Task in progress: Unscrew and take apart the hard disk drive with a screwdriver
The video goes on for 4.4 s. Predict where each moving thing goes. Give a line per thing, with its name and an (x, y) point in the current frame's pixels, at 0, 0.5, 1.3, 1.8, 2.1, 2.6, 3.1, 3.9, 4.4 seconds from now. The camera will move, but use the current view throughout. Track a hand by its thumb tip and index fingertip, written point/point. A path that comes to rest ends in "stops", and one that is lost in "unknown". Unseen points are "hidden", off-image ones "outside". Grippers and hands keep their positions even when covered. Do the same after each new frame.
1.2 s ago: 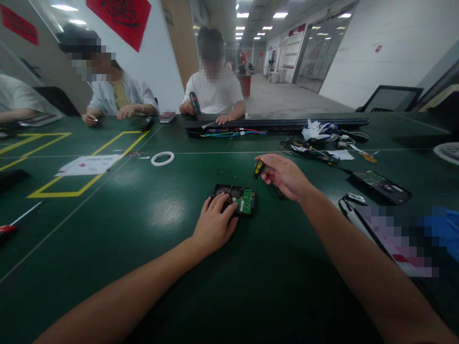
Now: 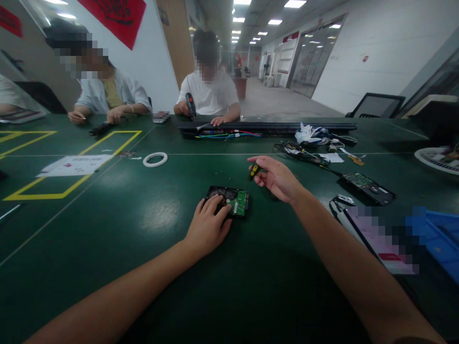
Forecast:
small black and yellow screwdriver: (254, 171) (253, 170) (253, 173) (260, 164) (261, 159) (232, 171) (239, 170) (248, 191) (247, 192)
left hand: (227, 219)/(231, 208) (228, 219)/(231, 207) (227, 219)/(231, 207) (227, 219)/(231, 207) (230, 218)/(229, 200) (234, 219)/(236, 189) (226, 224)/(233, 200) stops
right hand: (256, 162)/(251, 161) (256, 161)/(253, 164) (253, 161)/(252, 165) (262, 152)/(262, 156) (256, 151)/(257, 151) (229, 179)/(233, 176) (235, 176)/(239, 178) (242, 197)/(244, 198) (242, 199)/(243, 199)

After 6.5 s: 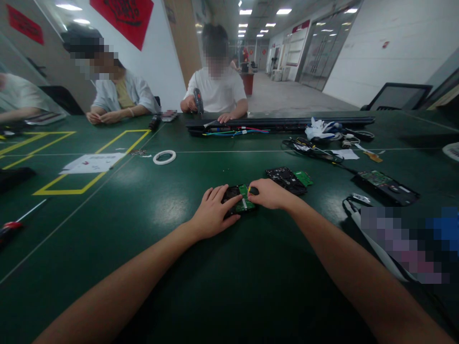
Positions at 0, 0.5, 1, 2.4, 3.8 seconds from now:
small black and yellow screwdriver: (254, 191) (254, 191) (254, 190) (265, 169) (257, 178)
right hand: (249, 196)/(251, 197) (250, 197)/(251, 197) (248, 196)/(252, 196) (257, 169)/(259, 167) (253, 165)/(249, 172)

